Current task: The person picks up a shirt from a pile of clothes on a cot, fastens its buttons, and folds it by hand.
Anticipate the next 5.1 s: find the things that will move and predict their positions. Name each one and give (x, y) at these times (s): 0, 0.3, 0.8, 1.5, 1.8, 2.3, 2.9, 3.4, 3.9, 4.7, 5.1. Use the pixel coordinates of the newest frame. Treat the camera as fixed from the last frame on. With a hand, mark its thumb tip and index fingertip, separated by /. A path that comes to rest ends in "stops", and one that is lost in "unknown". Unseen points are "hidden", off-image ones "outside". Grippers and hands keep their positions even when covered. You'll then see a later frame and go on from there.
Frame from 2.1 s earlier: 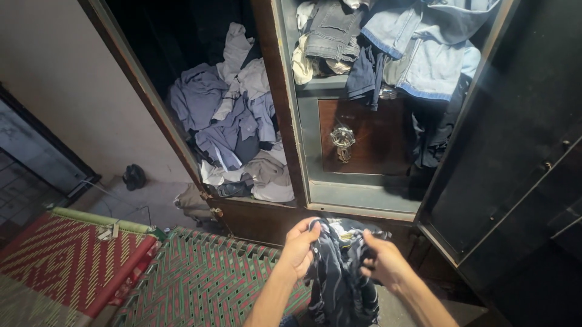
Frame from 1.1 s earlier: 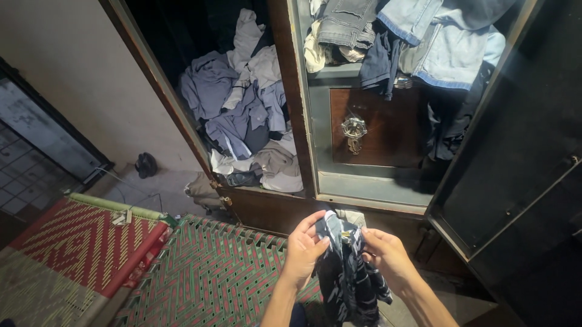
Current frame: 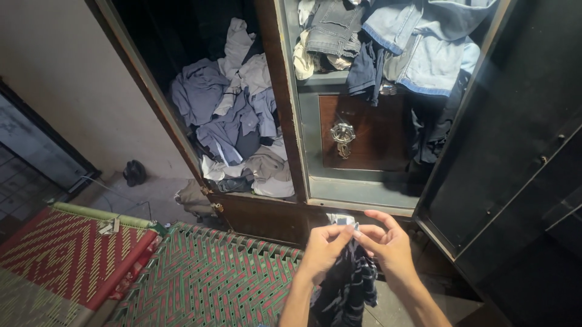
dark patterned shirt: (347, 277) (359, 279) (354, 282) (361, 280) (361, 277) (361, 276) (364, 273) (360, 264) (358, 266) (355, 271) (365, 267)
left hand: (349, 230)/(358, 234) (354, 234)/(352, 234) (358, 242)/(359, 235) (357, 227)/(354, 231) (364, 231)/(359, 237) (366, 228)/(358, 233) (364, 224)/(358, 232) (348, 225)/(346, 205) (353, 224)/(348, 197) (353, 228)/(352, 201) (360, 219)/(350, 182)
right hand: (357, 235)/(364, 213) (365, 235)/(373, 218) (369, 241)/(361, 244) (368, 239)/(363, 248) (374, 233)/(375, 227) (372, 235)/(381, 218) (374, 232)/(376, 214) (385, 223)/(407, 211) (366, 231)/(380, 213) (357, 239)/(364, 209) (365, 228)/(395, 184)

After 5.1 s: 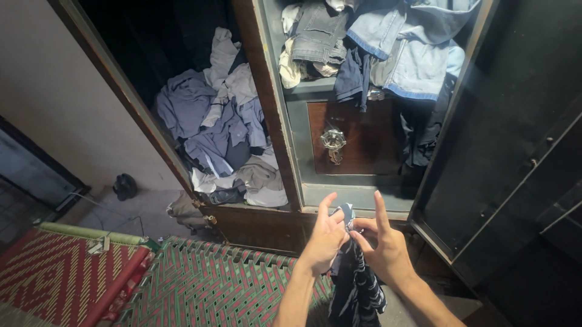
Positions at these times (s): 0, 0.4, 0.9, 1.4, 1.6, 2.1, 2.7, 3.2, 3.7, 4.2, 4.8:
dark patterned shirt: (355, 278) (350, 277) (349, 275) (352, 283) (356, 282) (370, 278) (373, 270) (378, 269) (357, 269) (372, 263) (384, 269)
left hand: (348, 228)/(337, 191) (342, 234)/(330, 191) (352, 229)/(335, 187) (351, 234)/(342, 194) (354, 233)/(346, 197) (369, 216)/(377, 202) (376, 212)/(377, 206) (373, 216)/(382, 206) (366, 202)/(359, 190) (349, 196)/(338, 198) (370, 223)/(366, 213)
right hand: (353, 237)/(380, 192) (350, 243)/(365, 191) (348, 237)/(378, 186) (348, 242)/(372, 195) (356, 238)/(385, 190) (372, 223)/(387, 169) (386, 213)/(400, 205) (390, 218)/(400, 219) (377, 214)/(381, 202) (372, 207)/(377, 207) (387, 214)/(376, 204)

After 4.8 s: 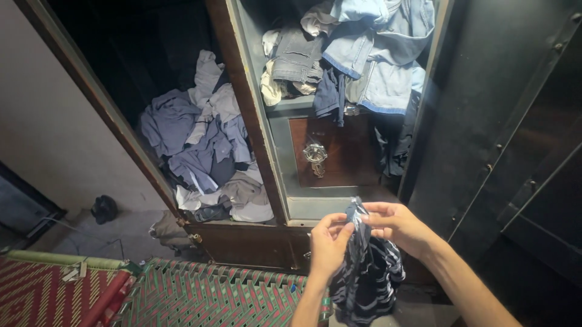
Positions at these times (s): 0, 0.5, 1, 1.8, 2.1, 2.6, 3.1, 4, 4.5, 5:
dark patterned shirt: (366, 268) (357, 268) (362, 270) (355, 271) (356, 276) (352, 279) (343, 285) (344, 291) (355, 290) (352, 289)
left hand: (351, 225)/(348, 217) (346, 233)/(349, 222) (344, 237)/(346, 235) (345, 241)/(347, 237) (343, 239)/(345, 239) (325, 249)/(326, 240) (324, 251)/(331, 248) (338, 251)/(332, 239) (349, 258)/(351, 251) (342, 254)/(340, 255)
right hand: (366, 216)/(357, 209) (367, 221)/(357, 214) (370, 230)/(360, 220) (369, 233)/(358, 229) (370, 235)/(359, 236) (356, 250)/(359, 231) (359, 244)/(355, 236) (346, 256)/(342, 237) (357, 255)/(361, 237) (358, 252)/(358, 237)

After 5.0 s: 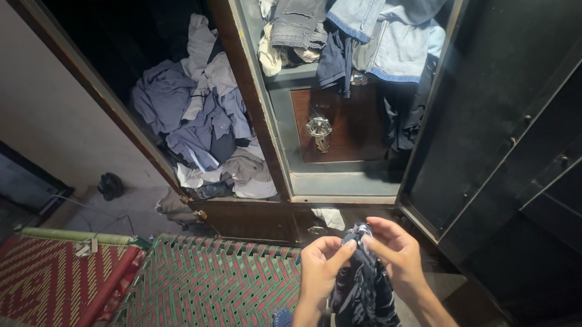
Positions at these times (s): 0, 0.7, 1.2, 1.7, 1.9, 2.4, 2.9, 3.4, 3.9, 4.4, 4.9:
dark patterned shirt: (362, 280) (343, 270) (348, 266) (332, 262) (332, 261) (335, 254) (321, 263) (326, 275) (332, 271) (324, 275) (326, 275)
left hand: (351, 244)/(348, 244) (326, 213)/(324, 221) (322, 207)/(326, 208) (316, 194)/(317, 191) (315, 197)/(318, 197) (303, 187)/(307, 188) (312, 191)/(316, 190) (316, 221)/(317, 221) (306, 214)/(308, 216) (300, 214)/(302, 215) (299, 218)/(302, 217)
right hand: (368, 240)/(368, 223) (374, 230)/(364, 232) (370, 234)/(360, 233) (356, 223)/(348, 225) (352, 217)/(344, 219) (358, 216)/(344, 212) (343, 237)/(337, 237) (342, 234)/(347, 244) (349, 222)/(336, 238) (347, 258)/(345, 244) (344, 248)/(352, 252)

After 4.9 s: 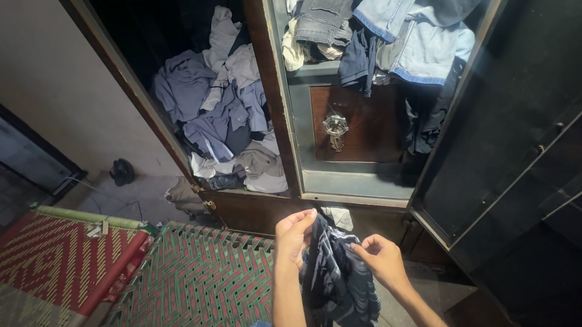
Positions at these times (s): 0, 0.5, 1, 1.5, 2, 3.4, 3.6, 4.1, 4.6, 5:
dark patterned shirt: (337, 272) (336, 269) (337, 264) (336, 265) (329, 256) (294, 224) (290, 225) (294, 230) (299, 239) (307, 255)
left hand: (313, 214)/(316, 213) (309, 204)/(311, 204) (309, 196)/(311, 194) (312, 198)/(314, 195) (283, 178)/(290, 179) (265, 123)/(269, 131) (265, 129)/(271, 136) (266, 141)/(275, 144) (266, 160)/(271, 161) (297, 199)/(298, 199)
right hand: (356, 246)/(363, 251) (363, 266)/(365, 252) (353, 257)/(353, 244) (352, 243)/(354, 240) (347, 254)/(344, 239) (308, 205)/(306, 203) (306, 204)/(306, 203) (308, 202)/(306, 205) (326, 212)/(330, 215) (331, 209)/(322, 218)

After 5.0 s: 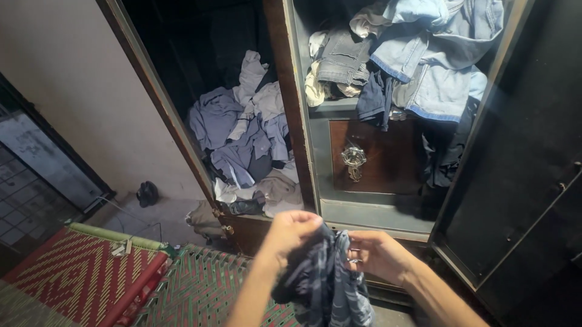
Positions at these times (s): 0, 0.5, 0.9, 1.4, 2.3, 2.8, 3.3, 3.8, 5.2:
dark patterned shirt: (326, 277) (364, 291) (358, 295) (360, 299) (365, 298) (368, 301) (364, 295) (361, 293) (381, 296)
left hand: (318, 221)/(319, 221) (335, 248)/(337, 248) (341, 249)/(343, 249) (342, 251)/(343, 251) (351, 253)/(353, 247) (364, 263)/(363, 253) (358, 249)/(360, 241) (352, 245)/(355, 238) (376, 246)/(384, 249)
right hand: (351, 233)/(342, 241) (373, 244)/(364, 254) (382, 250)/(362, 247) (374, 270)/(375, 259) (378, 265)/(384, 252) (386, 254)/(395, 244) (384, 265)/(379, 254) (387, 248)/(377, 257) (379, 247)/(376, 231)

